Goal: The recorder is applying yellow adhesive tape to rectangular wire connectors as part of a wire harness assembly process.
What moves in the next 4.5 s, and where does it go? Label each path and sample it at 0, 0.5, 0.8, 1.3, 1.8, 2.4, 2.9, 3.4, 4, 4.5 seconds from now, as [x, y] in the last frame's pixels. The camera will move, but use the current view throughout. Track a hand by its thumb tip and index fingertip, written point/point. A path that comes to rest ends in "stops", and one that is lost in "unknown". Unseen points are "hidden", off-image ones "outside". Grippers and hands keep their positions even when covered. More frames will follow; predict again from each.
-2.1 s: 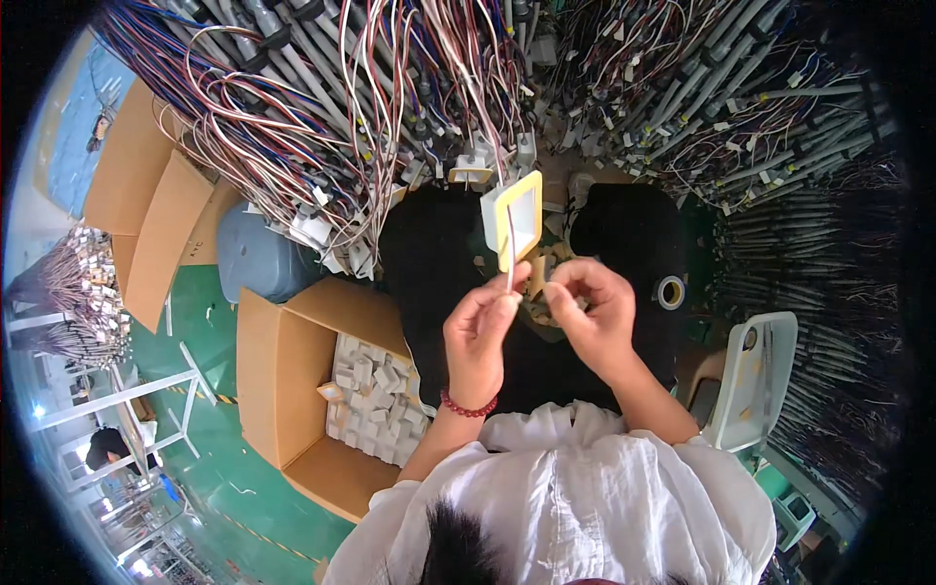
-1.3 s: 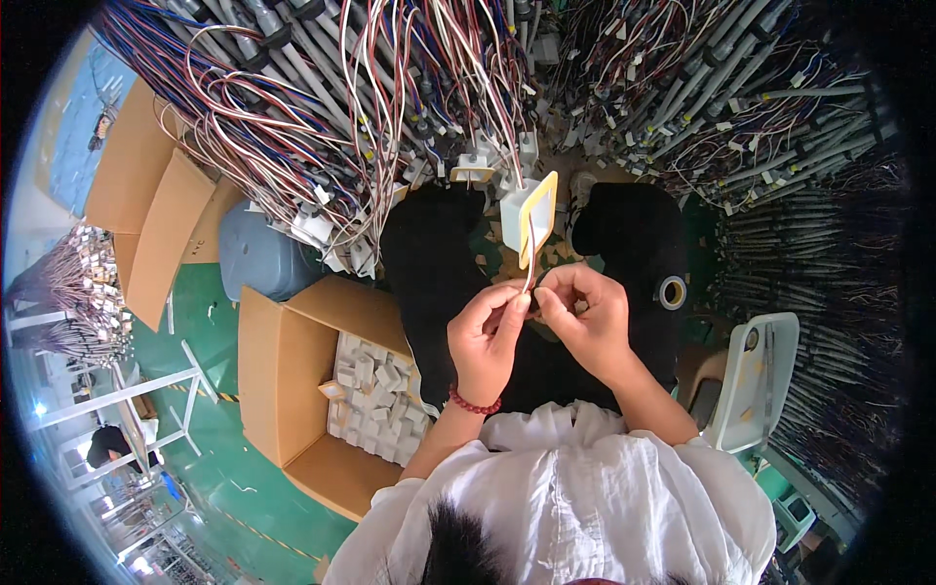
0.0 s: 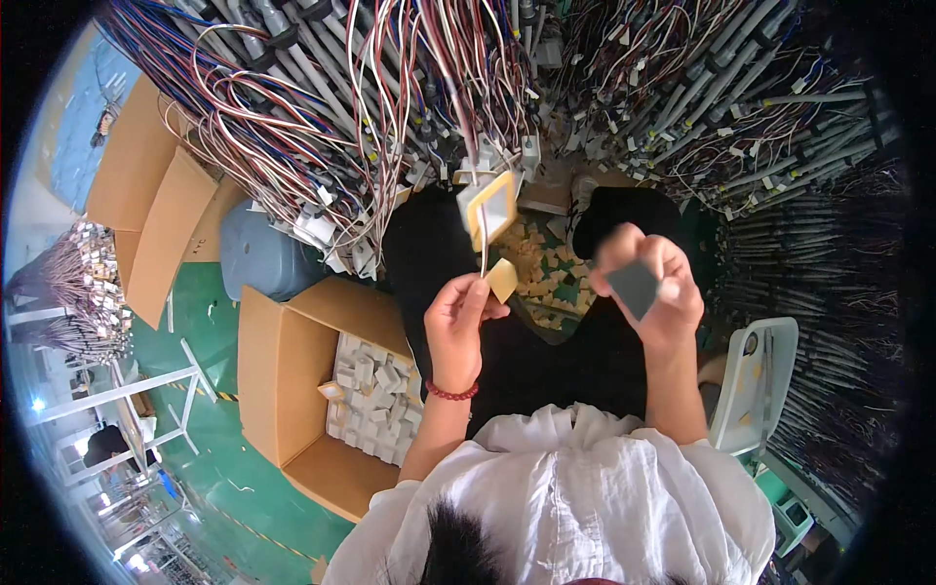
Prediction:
white connector housing with yellow rim: [487, 209] [470, 162] [490, 177] [493, 177] [511, 182] [486, 197] [521, 235] [509, 320] [523, 347] [521, 337]
red and white wire pair: [484, 256] [469, 241] [486, 248] [495, 249] [502, 253] [507, 251] [511, 189] [509, 249] [556, 243] [560, 245]
grey adhesive foam patch: [633, 288] [527, 232] [504, 261] [491, 279] [503, 286] [518, 294] [541, 272] [507, 301] [523, 324] hidden
yellow backing paper: [502, 279] [489, 314] [492, 301] hidden hidden hidden hidden hidden hidden hidden
left hand: [483, 285]/[493, 281] [463, 298]/[470, 291] [477, 304]/[480, 297] [483, 303]/[491, 300] [494, 308]/[512, 314] [510, 326]/[508, 321] [517, 232]/[521, 199] [503, 314]/[493, 270] [530, 353]/[495, 278] [534, 347]/[498, 269]
right hand: [647, 293]/[639, 292] [549, 226]/[550, 230] [525, 255]/[525, 259] [508, 266]/[510, 266] [530, 271]/[486, 268] [522, 283]/[511, 291] [558, 281]/[549, 273] [565, 308]/[561, 280] [528, 317]/[522, 310] [544, 326]/[538, 314]

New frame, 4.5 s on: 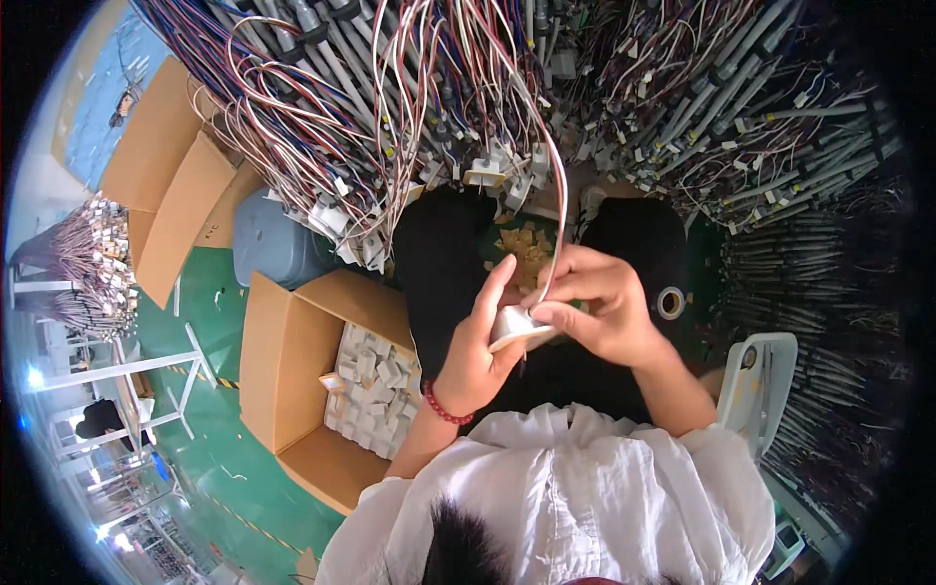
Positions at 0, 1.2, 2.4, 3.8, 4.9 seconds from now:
white connector housing with yellow rim: [519, 328] [522, 321] [531, 288] [524, 293] [535, 333]
red and white wire pair: [560, 241] [587, 240] [510, 219] [508, 215] [529, 257]
grey tape roll: [670, 303] [670, 303] [596, 349] [590, 337] [592, 361]
left hand: [531, 338]/[501, 262] [535, 328]/[527, 263] [518, 286]/[518, 251] [518, 282]/[525, 258] [534, 352]/[531, 322]
right hand: [541, 315]/[536, 305] [545, 319]/[553, 314] [590, 381]/[581, 326] [587, 375]/[581, 309] [595, 392]/[572, 338]

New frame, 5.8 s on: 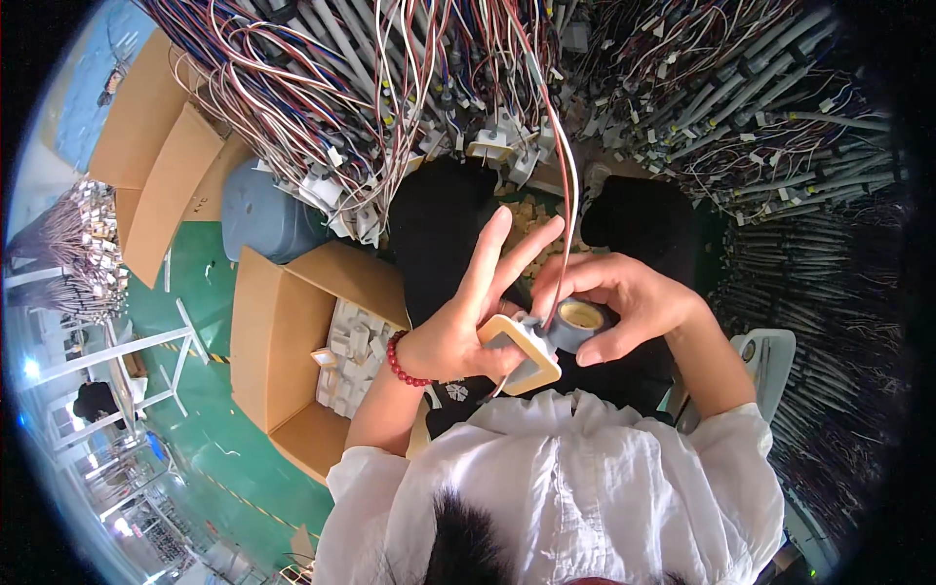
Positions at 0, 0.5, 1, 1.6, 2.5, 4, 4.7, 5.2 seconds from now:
white connector housing with yellow rim: [519, 352] [516, 314] [482, 333] [517, 308] [494, 345] [476, 350] [483, 360] [462, 357]
red and white wire pair: [567, 249] [579, 227] [545, 237] [564, 231] [550, 253] [535, 256] [531, 259] [529, 249]
grey tape roll: [578, 325] [574, 304] [573, 345] [577, 318] [568, 328] [536, 323] [485, 305] [514, 310]
left hand: [525, 360]/[496, 202] [526, 316]/[528, 263] [502, 329]/[498, 298] [510, 315]/[500, 329] [503, 336]/[480, 318] [491, 344]/[462, 321] [498, 350]/[489, 302] [479, 351]/[475, 326]
right hand: [582, 368]/[543, 322] [577, 333]/[540, 296] [586, 385]/[547, 322] [588, 293]/[557, 318] [568, 366]/[537, 303] [549, 359]/[503, 308] [555, 335]/[496, 263] [539, 349]/[492, 300]

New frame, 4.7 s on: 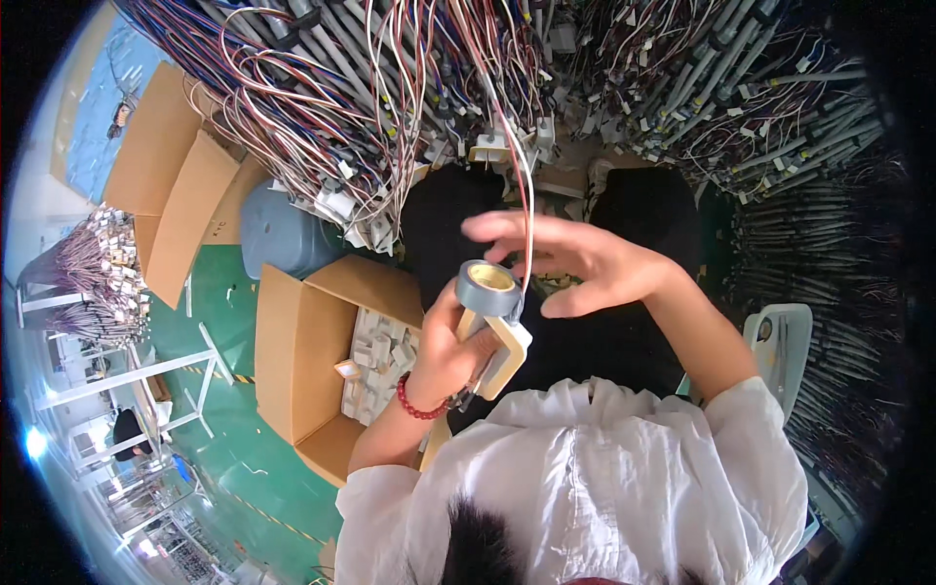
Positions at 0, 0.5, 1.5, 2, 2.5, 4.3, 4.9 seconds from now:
white connector housing with yellow rim: [496, 350] [475, 348] [523, 307] [529, 130] stops
red and white wire pair: [528, 241] [525, 232] [575, 225] [535, 19] hidden hidden hidden
grey tape roll: [488, 288] [514, 288] [570, 300] [679, 270] stops
red and white wire pair: hidden hidden hidden hidden [403, 126] [529, 214] [522, 240]
left hand: [505, 331]/[495, 288] [488, 335]/[483, 312] [489, 282]/[506, 272] [478, 195]/[465, 174] [420, 144]/[413, 142] [378, 304]/[381, 302] [454, 323]/[455, 294]
right hand: [556, 310]/[494, 246] [542, 325]/[495, 282] [570, 314]/[566, 318] [670, 263]/[671, 257] [663, 275]/[666, 251] [500, 290]/[499, 282] [465, 304]/[464, 282]

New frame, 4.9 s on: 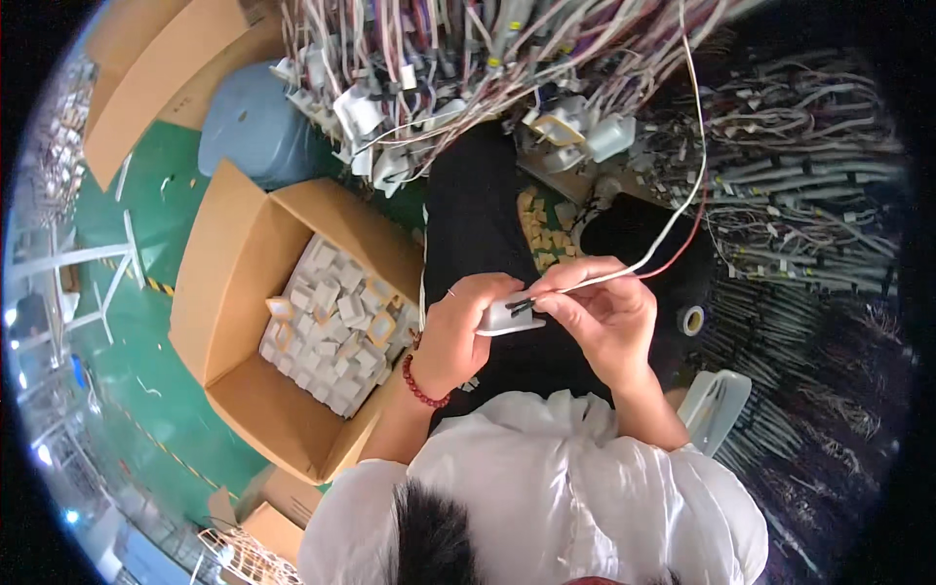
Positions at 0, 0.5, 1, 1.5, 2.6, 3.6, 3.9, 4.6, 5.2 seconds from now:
white connector housing with yellow rim: [507, 314] [547, 337] [557, 350] [562, 352] [557, 343] [613, 208] [570, 200] [604, 214] [606, 214]
red and white wire pair: [643, 268] [698, 325] [701, 353] [702, 355] [616, 267] [586, 269] [575, 274] [601, 288] [599, 286]
left hand: [485, 312]/[508, 283] [524, 329]/[552, 309] [552, 351]/[571, 323] [544, 344]/[569, 326] [552, 327]/[557, 315] [559, 325]/[568, 338] [563, 328]/[575, 343] [564, 343]/[571, 344] [516, 286]/[592, 292]
right hand: [542, 307]/[555, 284] [590, 332]/[605, 320] [596, 335]/[618, 323] [592, 344]/[606, 339] [573, 326]/[568, 292] [582, 311]/[571, 303] [577, 318]/[568, 309] [593, 330]/[587, 321] [582, 322]/[576, 318]

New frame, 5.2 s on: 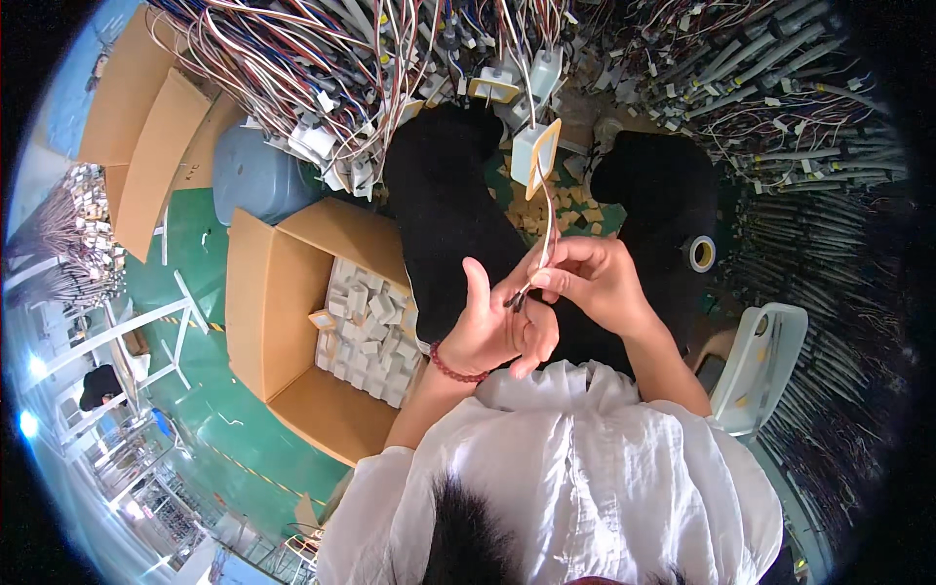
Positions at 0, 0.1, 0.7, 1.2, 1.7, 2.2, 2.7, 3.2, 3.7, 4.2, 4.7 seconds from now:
white connector housing with yellow rim: [535, 156] [545, 158] [559, 164] [509, 178] [504, 181] [532, 187] [554, 164] [552, 157] [557, 159] [573, 173] [562, 162]
red and white wire pair: [550, 234] [552, 235] [542, 241] [452, 291] [464, 297] [509, 123] [528, 211] [527, 198] [528, 212] [565, 230] [554, 226]
yellow-backed adhesive foam patch: hidden hidden hidden hidden hidden hidden hidden [731, 337] [754, 355] [578, 268] [582, 254]
left hand: [455, 255]/[555, 242] [457, 259]/[549, 237] [505, 297]/[531, 245] [433, 338]/[454, 282] [444, 337]/[462, 281] [487, 272]/[481, 267] [522, 240]/[530, 243] [515, 231]/[530, 235] [523, 233]/[539, 236] [550, 263]/[563, 254] [547, 255]/[561, 256]
right hand: [538, 276]/[533, 273] [536, 277]/[534, 274] [526, 275]/[531, 264] [479, 265]/[464, 257] [496, 276]/[488, 270] [520, 291]/[531, 282] [783, 316]/[787, 309] [731, 342]/[741, 336] [767, 345]/[767, 342] [590, 261]/[597, 224] [594, 254]/[599, 248]

